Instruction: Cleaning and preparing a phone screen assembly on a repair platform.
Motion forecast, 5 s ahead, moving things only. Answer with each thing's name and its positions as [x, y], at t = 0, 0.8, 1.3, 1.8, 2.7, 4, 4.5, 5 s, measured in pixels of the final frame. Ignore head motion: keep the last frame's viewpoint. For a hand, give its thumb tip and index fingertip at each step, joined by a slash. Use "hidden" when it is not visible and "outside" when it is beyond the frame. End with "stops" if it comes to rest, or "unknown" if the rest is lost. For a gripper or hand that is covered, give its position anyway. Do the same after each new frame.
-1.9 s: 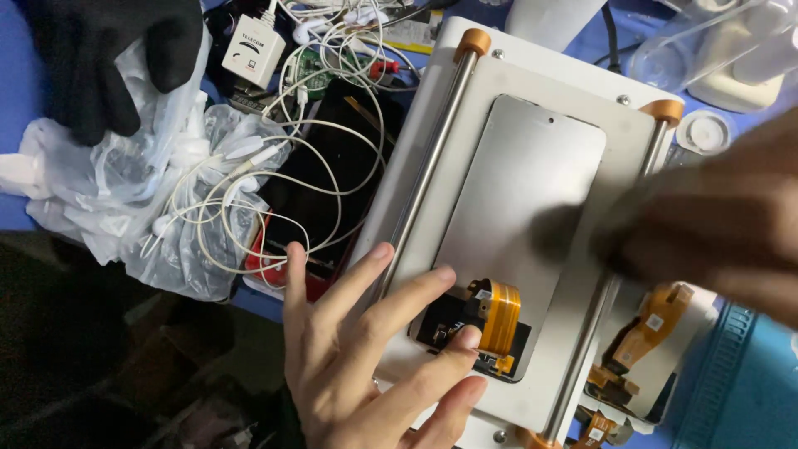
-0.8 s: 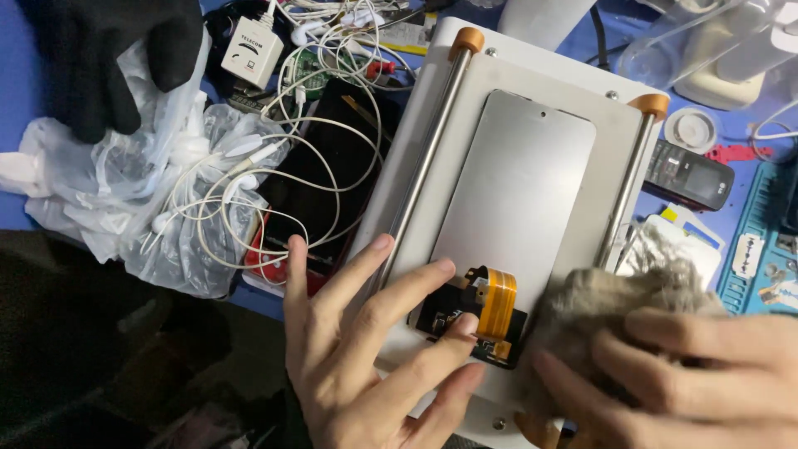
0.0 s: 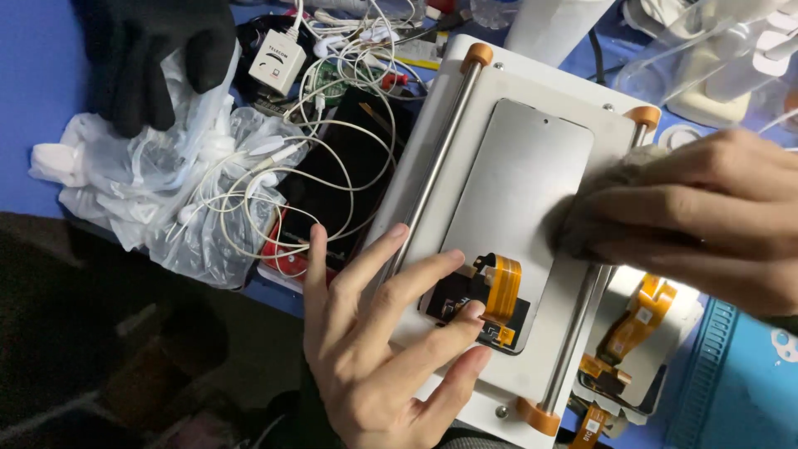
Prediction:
grey cleaning cloth: [605, 206] [576, 271] [586, 231] [682, 42] [693, 74] [616, 107] [618, 107] [569, 87]
right hand: [621, 260]/[592, 238] [604, 328]/[570, 314] [630, 238]/[595, 245] [657, 81]/[640, 62] [711, 52]/[686, 64] [569, 109]/[590, 74] [577, 101]/[582, 81] [547, 137]/[565, 129]

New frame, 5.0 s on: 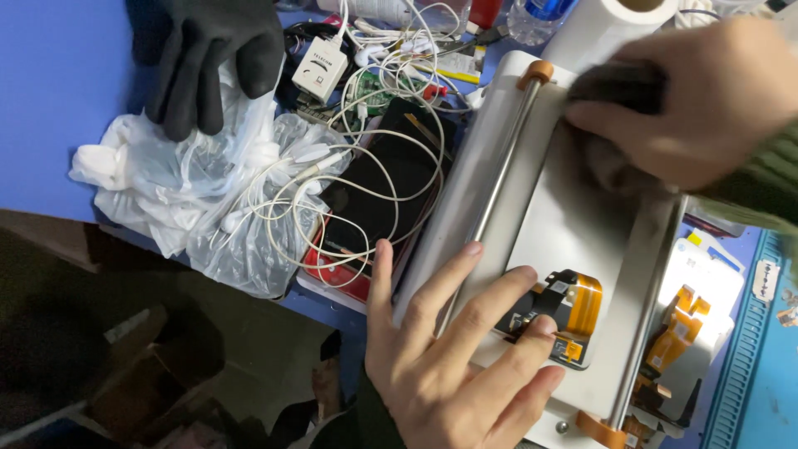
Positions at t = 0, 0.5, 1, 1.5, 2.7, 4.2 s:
grey cleaning cloth: [617, 112] [623, 114] [660, 134] [674, 137] [634, 116] [551, 213]
left hand: [553, 373]/[538, 341] [558, 367]/[544, 347] [569, 375]/[552, 351] [572, 384]/[555, 353] [588, 374]/[564, 350] [568, 366]/[534, 343]
right hand: [594, 158]/[609, 152] [593, 119]/[621, 95] [627, 141]/[647, 124] [637, 141]/[661, 121] [617, 128]/[636, 108] [558, 205]/[532, 181]

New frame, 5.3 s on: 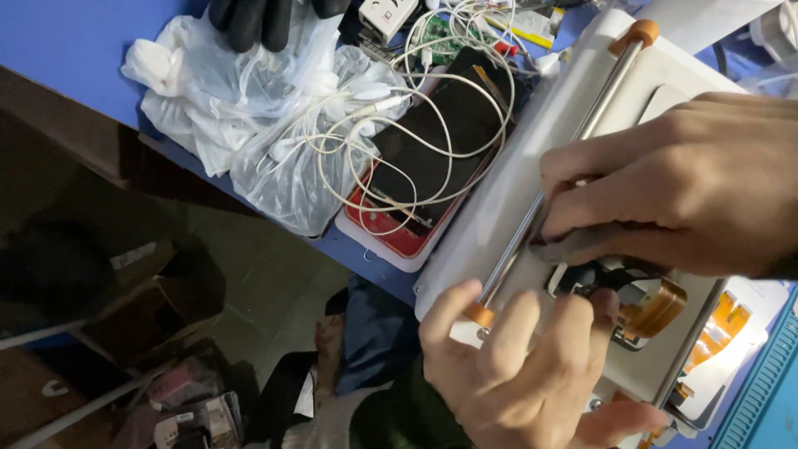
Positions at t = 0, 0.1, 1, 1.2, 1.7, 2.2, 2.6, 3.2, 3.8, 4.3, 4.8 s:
grey cleaning cloth: [580, 243] [604, 202] [562, 254] [607, 186] [574, 231] [561, 251] [566, 249] [582, 220] [557, 259] [581, 214] [591, 198]
left hand: [661, 412]/[589, 301] [661, 414]/[593, 297] [657, 407]/[591, 287] [662, 411]/[596, 289] [653, 398]/[594, 290] [651, 396]/[592, 287] [645, 395]/[594, 289] [639, 398]/[592, 288] [655, 396]/[597, 293] [658, 397]/[605, 292] [650, 395]/[602, 291]
right hand: [588, 250]/[560, 223] [600, 220]/[567, 203] [583, 258]/[564, 239] [588, 221]/[579, 209] [570, 279]/[557, 275] [573, 277]/[549, 254] [578, 266]/[558, 252] [593, 250]/[567, 228] [575, 278]/[552, 258] [595, 221]/[571, 195] [601, 230]/[574, 210]

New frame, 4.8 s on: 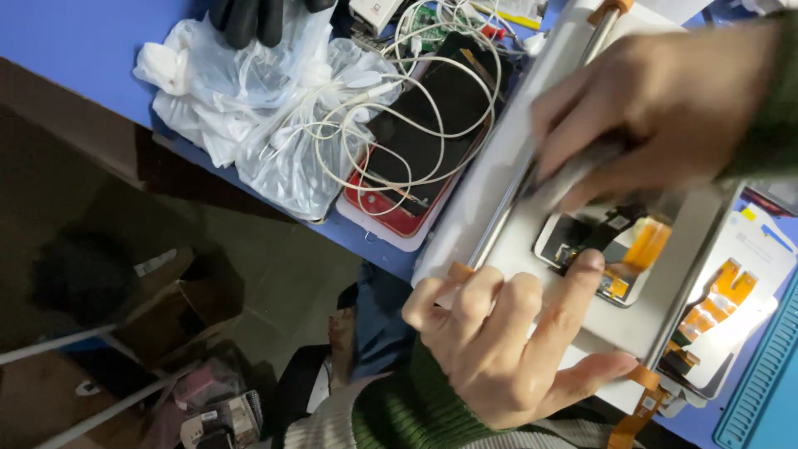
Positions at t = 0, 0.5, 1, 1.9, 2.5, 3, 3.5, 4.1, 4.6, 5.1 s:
grey cleaning cloth: [574, 172] [538, 227] [545, 243] hidden hidden [715, 219] [761, 208] [760, 208] [702, 202] [681, 197]
left hand: [631, 354]/[580, 257] [628, 355]/[570, 273] [628, 361]/[577, 268] [632, 368]/[580, 260] [593, 342]/[552, 256] [612, 356]/[569, 269] [488, 322]/[501, 278] [539, 338]/[555, 274] [583, 340]/[580, 287] [586, 330]/[589, 281]
right hand: [584, 202]/[559, 186] [561, 242]/[532, 227] [579, 238]/[530, 233] unknown

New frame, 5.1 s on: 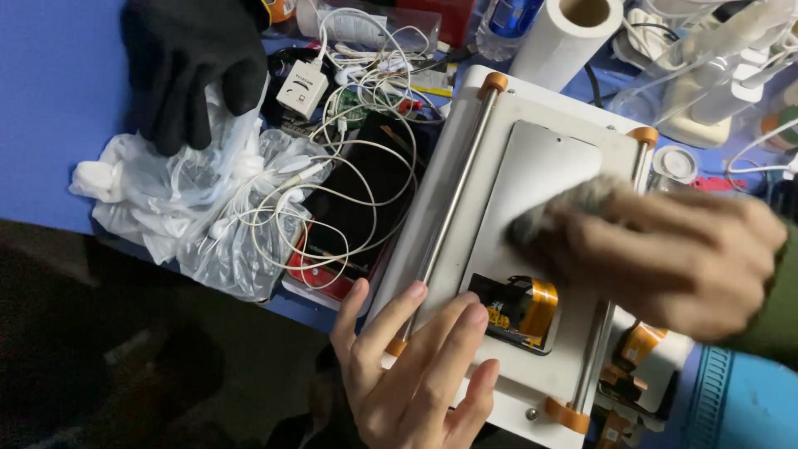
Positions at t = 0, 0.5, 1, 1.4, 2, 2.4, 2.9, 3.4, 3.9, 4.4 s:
grey cleaning cloth: [555, 222] [544, 145] [536, 189] [536, 192] [553, 181] [526, 230] [580, 194] [584, 172] [582, 265] [593, 186]
left hand: [493, 353]/[473, 314] [507, 367]/[479, 307] [514, 364]/[485, 305] [513, 362]/[486, 304] [514, 362]/[484, 309] [514, 362]/[488, 303] [511, 363]/[486, 308] [507, 360]/[482, 304] [520, 367]/[490, 309] [520, 368]/[492, 308]
right hand: [584, 238]/[556, 202] [553, 203]/[526, 167] [543, 224]/[504, 199] [555, 223]/[520, 196] [549, 231]/[510, 208] [554, 255]/[523, 222] [589, 249]/[551, 219] [609, 247]/[574, 216] [613, 294]/[560, 276] [638, 228]/[607, 190]

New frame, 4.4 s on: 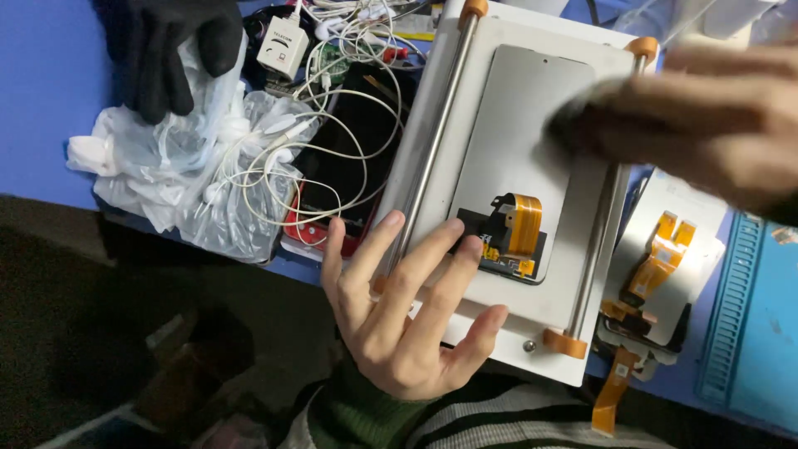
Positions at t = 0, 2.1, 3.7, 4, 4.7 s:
grey cleaning cloth: [586, 118] outside outside outside hidden
thin metal tool: hidden hidden hidden outside [730, 320]
right hand: [627, 151]/[591, 113] outside outside outside [752, 289]/[716, 278]

